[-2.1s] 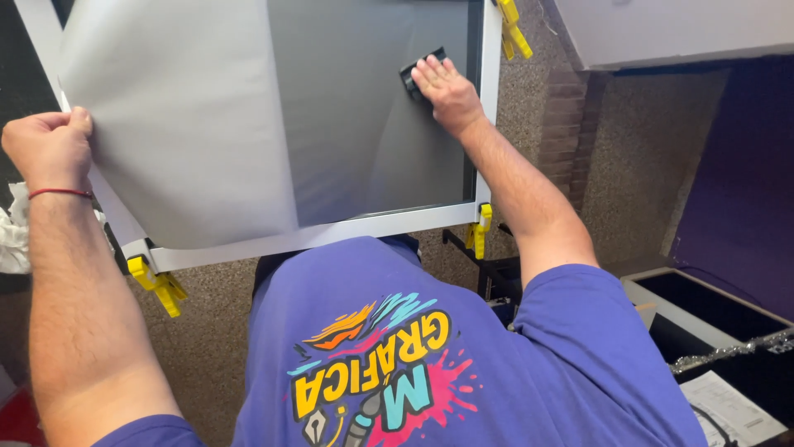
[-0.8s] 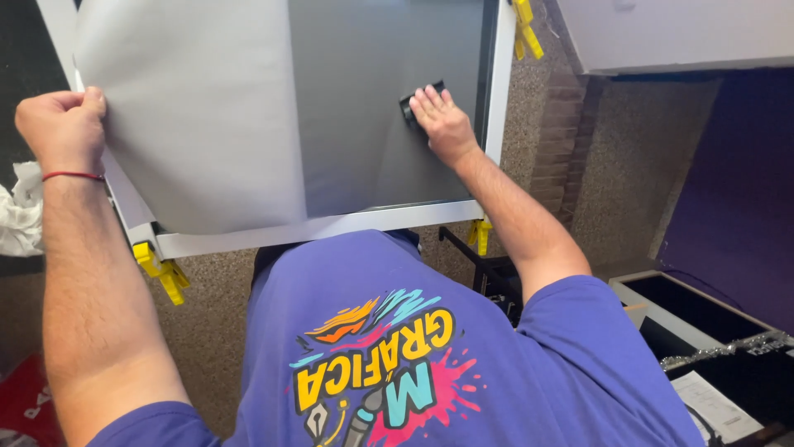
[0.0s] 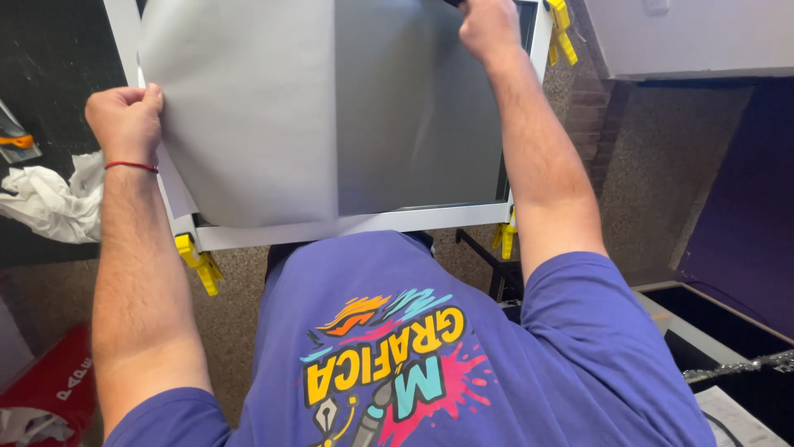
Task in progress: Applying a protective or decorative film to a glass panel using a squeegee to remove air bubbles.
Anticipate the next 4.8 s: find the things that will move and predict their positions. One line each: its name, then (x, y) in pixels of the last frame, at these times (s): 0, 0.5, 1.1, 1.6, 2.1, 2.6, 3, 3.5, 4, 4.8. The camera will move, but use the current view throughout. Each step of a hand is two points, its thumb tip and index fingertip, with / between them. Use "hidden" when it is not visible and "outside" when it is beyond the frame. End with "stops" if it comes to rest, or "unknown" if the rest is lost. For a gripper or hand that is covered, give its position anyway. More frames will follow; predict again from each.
black squeegee: (455, 3) (450, 39) (431, 180) (451, 7) (425, 101) (405, 194) (456, 112) (445, 30) (404, 160) (442, 159)
right hand: (466, 12)/(460, 3) (449, 38)/(468, 27) (431, 182)/(440, 173) (446, 4)/outside (420, 108)/(439, 97) (407, 198)/(411, 187) (447, 116)/(468, 99) (439, 27)/(465, 12) (397, 166)/(414, 151) (448, 168)/(432, 156)

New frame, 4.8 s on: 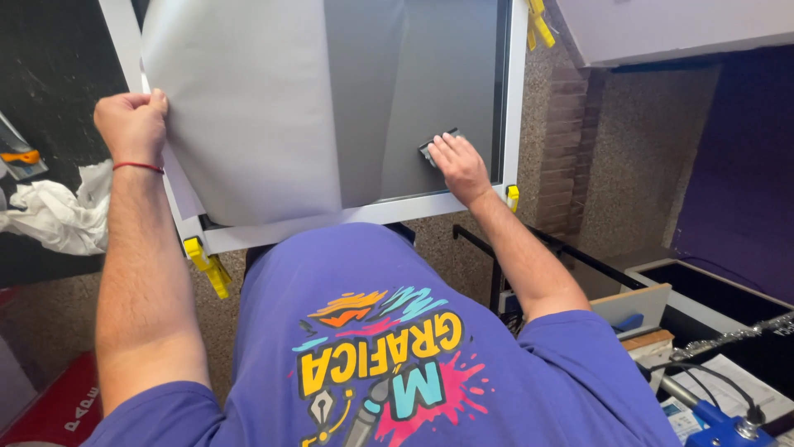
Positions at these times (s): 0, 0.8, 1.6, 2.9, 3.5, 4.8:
black squeegee: (438, 147) (404, 4) (421, 126) (406, 30) (408, 130) (392, 159)
right hand: (444, 154)/(428, 145) (420, 25)/(402, 1) (428, 136)/(408, 118) (404, 31)/(423, 16) (403, 133)/(414, 121) (389, 162)/(395, 151)

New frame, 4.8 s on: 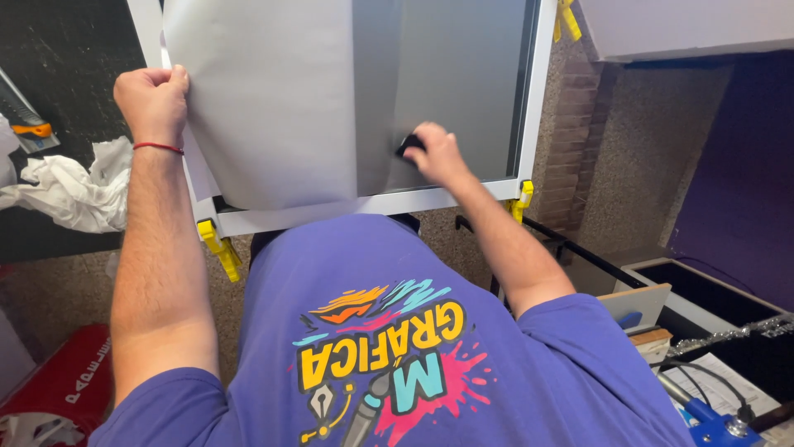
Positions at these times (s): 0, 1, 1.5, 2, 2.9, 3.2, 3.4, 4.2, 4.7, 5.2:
black squeegee: (411, 148) (397, 176) outside (412, 69) (406, 161) (432, 130) (425, 95) outside (428, 3) (412, 72)
frosted gray film sheet: (347, 97) (348, 102) (345, 86) (348, 96) (352, 87) (354, 85) (356, 86) stops
right hand: (408, 151)/(415, 140) (396, 176)/(399, 165) outside (408, 70)/(425, 54) (417, 164)/(410, 160) (435, 138)/(420, 128) (423, 102)/(414, 90) (400, 8)/outside outside (406, 66)/(432, 62)

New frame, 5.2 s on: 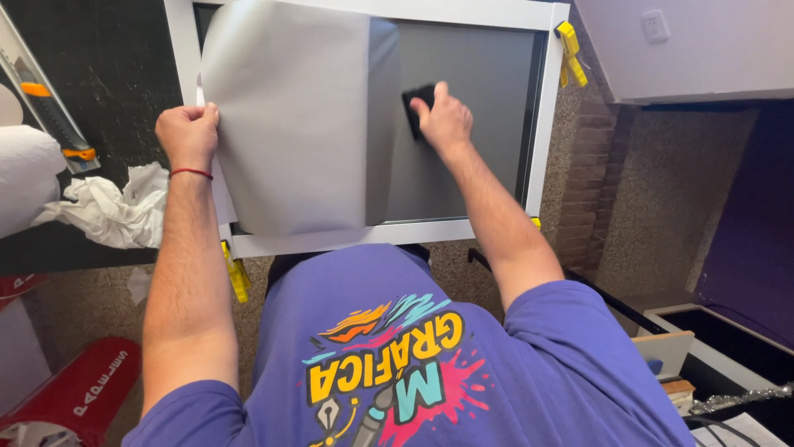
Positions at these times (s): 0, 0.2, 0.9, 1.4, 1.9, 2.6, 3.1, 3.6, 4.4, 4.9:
black squeegee: (418, 108) (414, 177) (412, 77) (399, 198) (428, 72) (387, 208) (424, 177) (413, 75) (421, 113) (407, 143)
frosted gray film sheet: (370, 120) (369, 120) (366, 118) (368, 124) (367, 127) (369, 143) (368, 130) (367, 122) stops
right hand: (413, 103)/(438, 100) (408, 171)/(431, 163) (405, 69)/(431, 75) (391, 194)/(419, 187) (423, 78)/(437, 67) (394, 206)/(400, 200) (428, 182)/(409, 174) (419, 93)/(398, 68) (430, 128)/(409, 102) (410, 153)/(392, 135)

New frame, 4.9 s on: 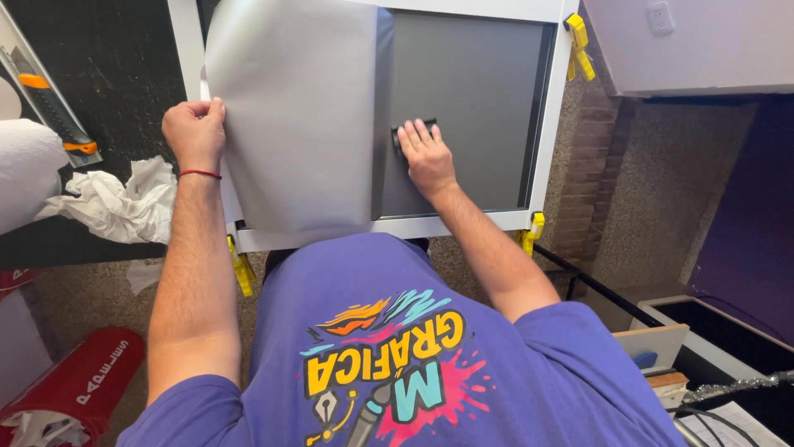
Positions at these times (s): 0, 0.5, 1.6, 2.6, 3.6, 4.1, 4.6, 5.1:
black squeegee: (413, 137) (413, 52) (404, 100) (400, 204) (454, 170) (373, 159) (268, 141) (258, 141)
frosted gray film sheet: (375, 114) (377, 117) (378, 120) (370, 128) (429, 141) (411, 146) (387, 120) (376, 121)
white backing paper: hidden hidden hidden hidden (327, 151) (213, 126) (140, 127) (122, 135)
left hand: (220, 101)/(221, 106) (218, 101)/(223, 111) (221, 96)/(225, 115) (235, 89)/(236, 98) (261, 125)/(266, 116) (73, 106)/(79, 87) (13, 75)/outside (186, 102)/(159, 67)
right hand: (416, 147)/(398, 128) (416, 71)/(400, 39) (403, 103)/(421, 90) (377, 170)/(368, 173) (444, 99)/(462, 116) (344, 98)/(366, 111) (255, 95)/(262, 105) (242, 96)/(251, 107)

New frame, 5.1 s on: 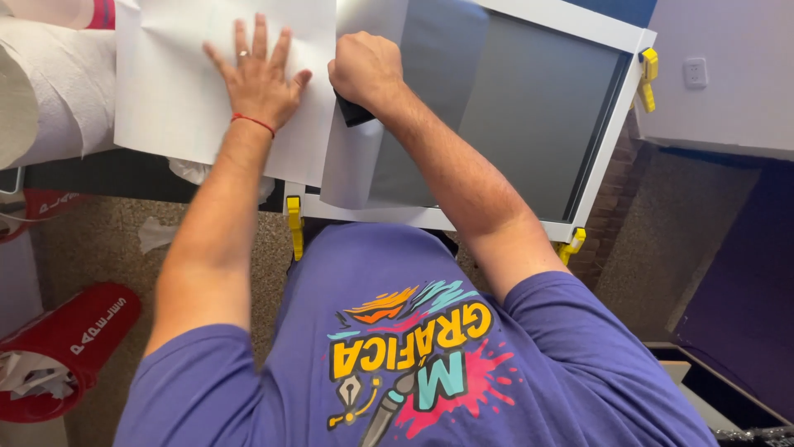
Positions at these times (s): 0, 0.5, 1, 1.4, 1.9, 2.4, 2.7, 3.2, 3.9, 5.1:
black squeegee: (354, 109) (351, 111) (352, 109) (461, 81) (501, 149) (490, 163) (484, 167) (484, 101) (506, 34) (435, 193)
frosted gray film sheet: (469, 109) (466, 110) (459, 114) (450, 115) (453, 117) (445, 117) (443, 118) (444, 117) (451, 117) (448, 130)
white backing paper: (223, 81) (221, 88) (269, 100) (273, 90) (257, 84) (252, 72) (251, 75) (250, 81) (252, 93) (250, 107)
left hand: (291, 61)/(270, 24) (293, 59)/(281, 47) (334, 98)/(329, 105) (338, 78)/(310, 99) (325, 75)/(312, 95) (320, 72)/(310, 83) (321, 73)/(311, 79) (321, 75)/(301, 69) (321, 78)/(307, 73) (328, 73)/(304, 63)
right hand: (350, 64)/(356, 76) (347, 65)/(353, 77) (343, 64)/(347, 73) (432, 10)/(437, 55) (504, 153)/(500, 143) (502, 173)/(482, 161) (488, 175)/(472, 163) (488, 120)/(471, 100) (513, 38)/(509, 36) (437, 195)/(448, 186)

